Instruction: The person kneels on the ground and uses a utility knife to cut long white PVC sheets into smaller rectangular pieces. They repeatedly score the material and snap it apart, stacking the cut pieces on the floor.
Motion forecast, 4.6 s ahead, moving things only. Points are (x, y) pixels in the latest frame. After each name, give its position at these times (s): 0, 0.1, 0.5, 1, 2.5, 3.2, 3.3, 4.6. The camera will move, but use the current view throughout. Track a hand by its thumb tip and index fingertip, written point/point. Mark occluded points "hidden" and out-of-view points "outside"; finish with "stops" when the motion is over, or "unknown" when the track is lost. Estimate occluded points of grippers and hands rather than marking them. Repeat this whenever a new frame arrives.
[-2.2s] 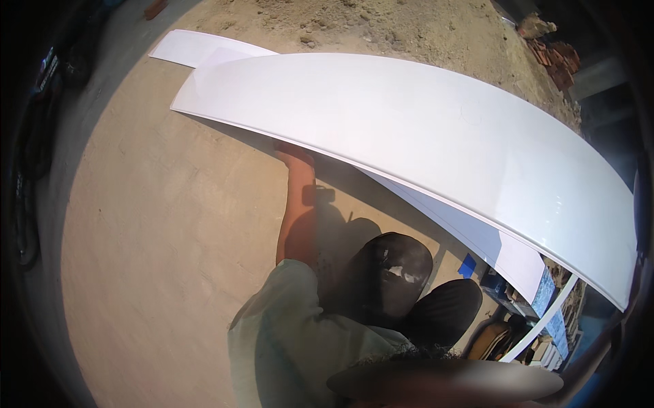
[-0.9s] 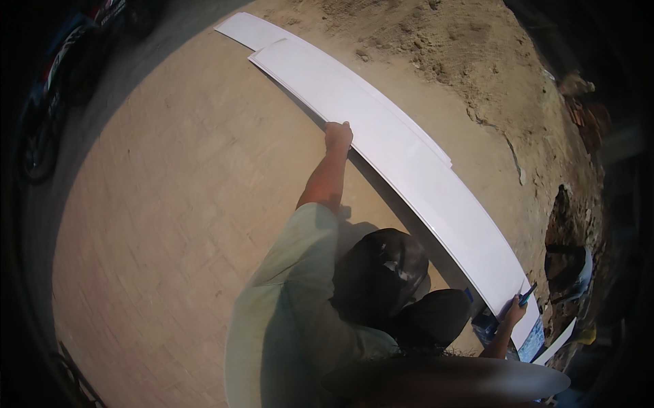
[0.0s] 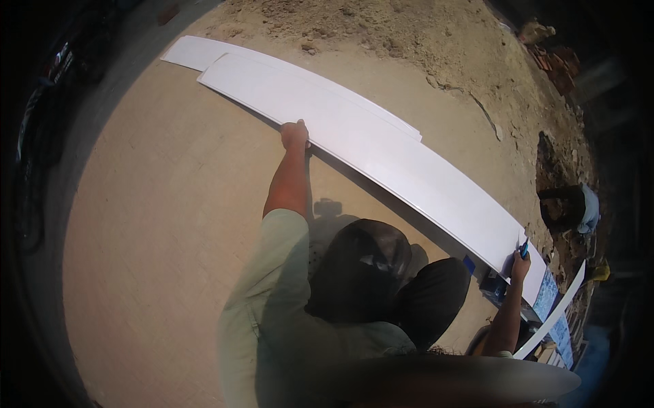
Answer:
blue utility knife: (524, 248) (522, 248) (525, 271) (516, 281) (506, 264) (528, 255) (527, 250) (464, 352)
glossy white PVC panel: (378, 148) (405, 170) (436, 189) (478, 214) (438, 198) (443, 197) stops
long white PVC panel with ribbed back: (378, 154) (402, 175) (433, 193) (475, 217) (436, 200) (441, 199) (441, 198) (445, 196)
left hand: (302, 120)/(296, 131) (300, 119)/(300, 134) (297, 116)/(286, 124) (512, 222)/(512, 206) (509, 229)/(498, 215) (510, 228)/(497, 219) stops
right hand: (517, 250)/(518, 247) (515, 252)/(517, 251) (518, 271)/(518, 272) (510, 287)/(522, 280) (505, 279)/(507, 263) (519, 278)/(525, 265) (522, 267)/(526, 255) (468, 355)/(465, 355)

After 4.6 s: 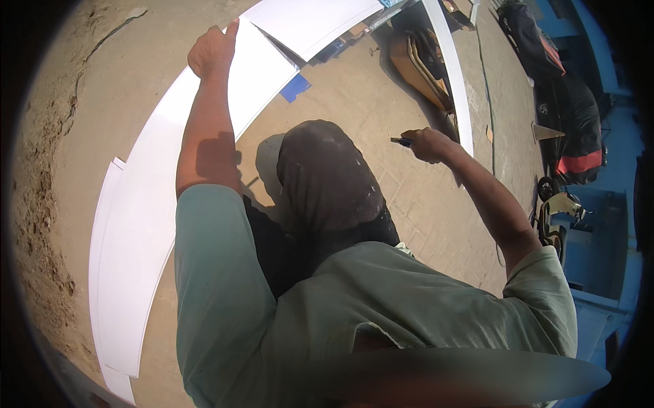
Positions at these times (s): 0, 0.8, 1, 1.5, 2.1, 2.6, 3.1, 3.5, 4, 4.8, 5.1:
blue utility knife: (405, 142) (252, 13) (249, 13) (271, 7) (270, 22) (268, 35) (274, 36) (263, 55) (180, 187) (184, 192) (166, 218)
glossy white PVC panel: (172, 143) (165, 167) (164, 168) (163, 170) (163, 172) (146, 210) (152, 232) (139, 284) (169, 352) (174, 355) (167, 353)
long white PVC panel with ribbed back: (174, 146) (168, 170) (167, 171) (166, 174) (167, 175) (148, 219) (155, 241) (143, 290) (173, 349) (178, 352) (182, 349)
left hand: (237, 23)/(220, 44) (230, 23)/(213, 39) (231, 22)/(215, 40) (230, 22)/(215, 39) (225, 29)/(209, 46) (220, 19)/(206, 41) (118, 310)/(125, 333) (154, 330)/(154, 327) (181, 375)/(183, 369) (177, 368)/(176, 375) (185, 360)/(187, 370)
right hand: (412, 139)/(410, 137) (265, 26)/(252, 11) (263, 24)/(248, 13) (282, 23)/(275, 15) (268, 39)/(270, 41) (269, 47)/(284, 39) (271, 48)/(275, 40) (246, 71)/(255, 61) (182, 199)/(186, 183) (196, 196)/(203, 189) (175, 217)/(183, 211)

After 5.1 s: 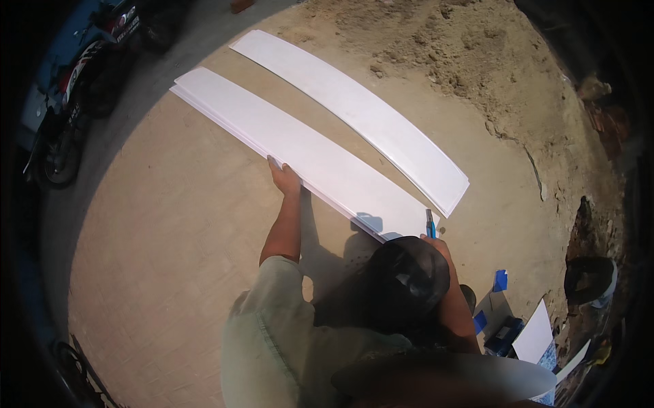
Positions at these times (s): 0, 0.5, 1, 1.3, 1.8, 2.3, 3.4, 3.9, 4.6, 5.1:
blue utility knife: (430, 226) (515, 159) (554, 136) (562, 179) (565, 229) (447, 246) (484, 206) (460, 234) (408, 245) (467, 271)
glossy white PVC panel: (312, 156) (354, 119) (381, 99) (446, 44) (398, 116) (305, 196) (281, 205) stops
long white PVC panel with ribbed back: (305, 173) (320, 160) (327, 154) (310, 149) (319, 147) (319, 147) (319, 147) (319, 147) hidden hidden
stack of cut white PVC panels: (363, 107) (363, 107) (363, 107) (363, 107) (363, 107) (363, 107) (376, 125) (338, 147) (416, 189) (416, 189)
left hand: (283, 162)/(268, 155) (302, 165)/(290, 174) (320, 155)/(312, 158) (343, 135)/(323, 133) (315, 95)/(321, 92) (250, 188)/(255, 197) (345, 105)/(350, 112) (334, 154)/(336, 160) (328, 203)/(317, 196) (401, 215)/(395, 206)
right hand: (431, 236)/(430, 242) (495, 170)/(491, 165) (536, 151)/(525, 144) (617, 143)/(613, 113) (553, 238)/(547, 226) (443, 248)/(442, 254) (473, 202)/(476, 204) (451, 237)/(455, 232) (401, 254)/(405, 254) (463, 271)/(463, 270)

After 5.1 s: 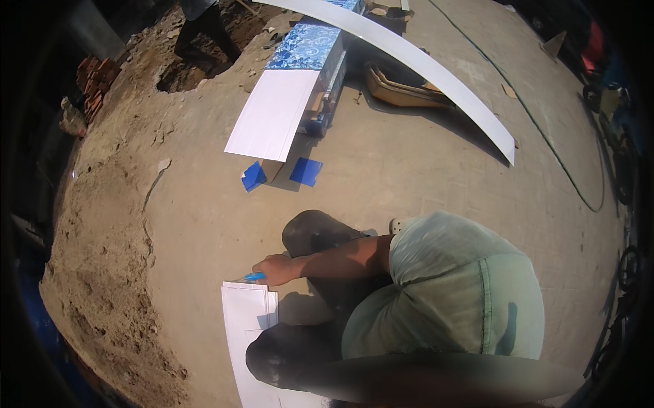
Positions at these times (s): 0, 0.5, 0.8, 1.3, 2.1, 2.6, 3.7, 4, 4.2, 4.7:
blue utility knife: (254, 276) (393, 110) (443, 111) (459, 109) (501, 142) (477, 74) (267, 286) (256, 291) (255, 292) (258, 277)
stack of cut white PVC panels: (245, 372) (245, 372) (245, 372) (245, 372) (245, 372) (245, 372) (245, 372) (245, 372) (245, 372) (209, 388)
white PVC offcut panel: (414, 56) (414, 56) (414, 56) (401, 50) (426, 61) (184, 170) (248, 400) (239, 393) (231, 385) (221, 383)
left hand: (260, 343)/(258, 345) (246, 320)/(246, 322) (224, 317)/(226, 318) (192, 251)/(196, 249) (394, 63)/(383, 65) (148, 269)/(146, 259) (244, 379)/(241, 382) (228, 327)/(221, 329) (234, 322)/(226, 326) (230, 341)/(234, 348)
right hand: (256, 284)/(257, 278) (385, 106)/(383, 106) (444, 102)/(439, 105) (454, 97)/(450, 102) (502, 125)/(496, 127) (468, 55)/(465, 56) (274, 293)/(274, 288) (262, 296)/(261, 292) (261, 299)/(260, 294) (261, 287)/(261, 285)

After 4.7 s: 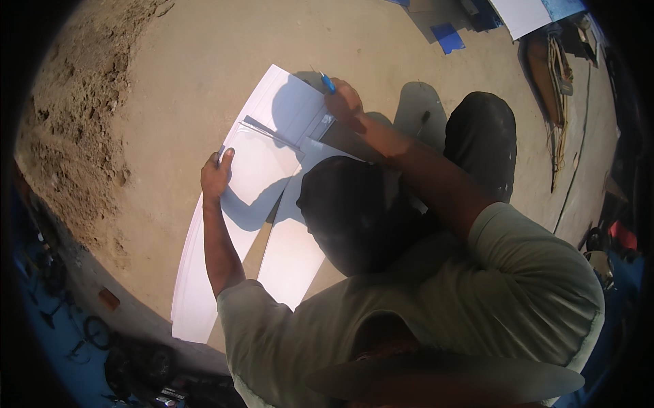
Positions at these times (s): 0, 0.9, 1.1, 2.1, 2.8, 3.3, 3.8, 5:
blue utility knife: (329, 85) (272, 66) (285, 71) (311, 134) (523, 19) hidden hidden (429, 66)
glossy white PVC panel: (289, 260) (289, 260) (289, 260) (274, 278) (198, 134) hidden hidden (254, 105)
long white PVC panel with ribbed back: (240, 214) (226, 157) (232, 114) (231, 98) (231, 98) (231, 98) (231, 98) hidden
stack of cut white PVC panels: (194, 235) (188, 243) (187, 251) (202, 299) stops
white PVC offcut panel: (220, 230) (201, 243) (199, 247) (211, 298) stops
ribbed white PVC offcut panel: (521, 14) (521, 14) (521, 14) (521, 14) (521, 14) (521, 14) outside (285, 131)
left hand: (229, 149)/(222, 159) (167, 157)/(177, 164) (159, 153)/(168, 159) (249, 273)/(250, 282) (210, 278)/(203, 263) (554, 2)/outside (499, 15)/(486, 12) (225, 232)/(222, 200)
right hand: (324, 99)/(323, 96) (266, 84)/(274, 78) (270, 79)/(277, 76) (321, 149)/(320, 137) (539, 10)/outside unknown

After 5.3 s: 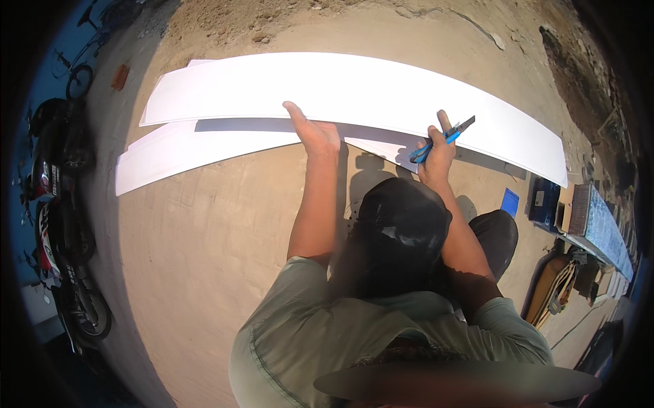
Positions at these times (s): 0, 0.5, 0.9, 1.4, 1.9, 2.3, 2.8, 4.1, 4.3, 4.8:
blue utility knife: (441, 141) (476, 178) (462, 168) (469, 105) (501, 41) (571, 233) (562, 314) (584, 318) (580, 309) (536, 267)
glossy white PVC panel: (363, 94) (339, 151) (291, 171) (275, 169) (374, 122) stops
ribbed white PVC offcut panel: (363, 140) (363, 140) (363, 140) (309, 65) (410, 28) (535, 99) hidden (610, 317) (609, 307) (604, 295)
left hand: (287, 105)/(303, 93) (237, 127)/(246, 134) (192, 159)/(201, 163) (211, 187)/(220, 188) (263, 89)/(290, 85) (389, 1)/(397, 1) unknown
right hand: (431, 135)/(437, 118) (467, 179)/(471, 177) (456, 170)/(460, 170) (458, 97)/(461, 100) (487, 57)/(495, 55) (562, 226)/(562, 221) (561, 311)/(566, 305) (589, 310)/(587, 308) (585, 303)/(584, 301) (537, 264)/(534, 261)

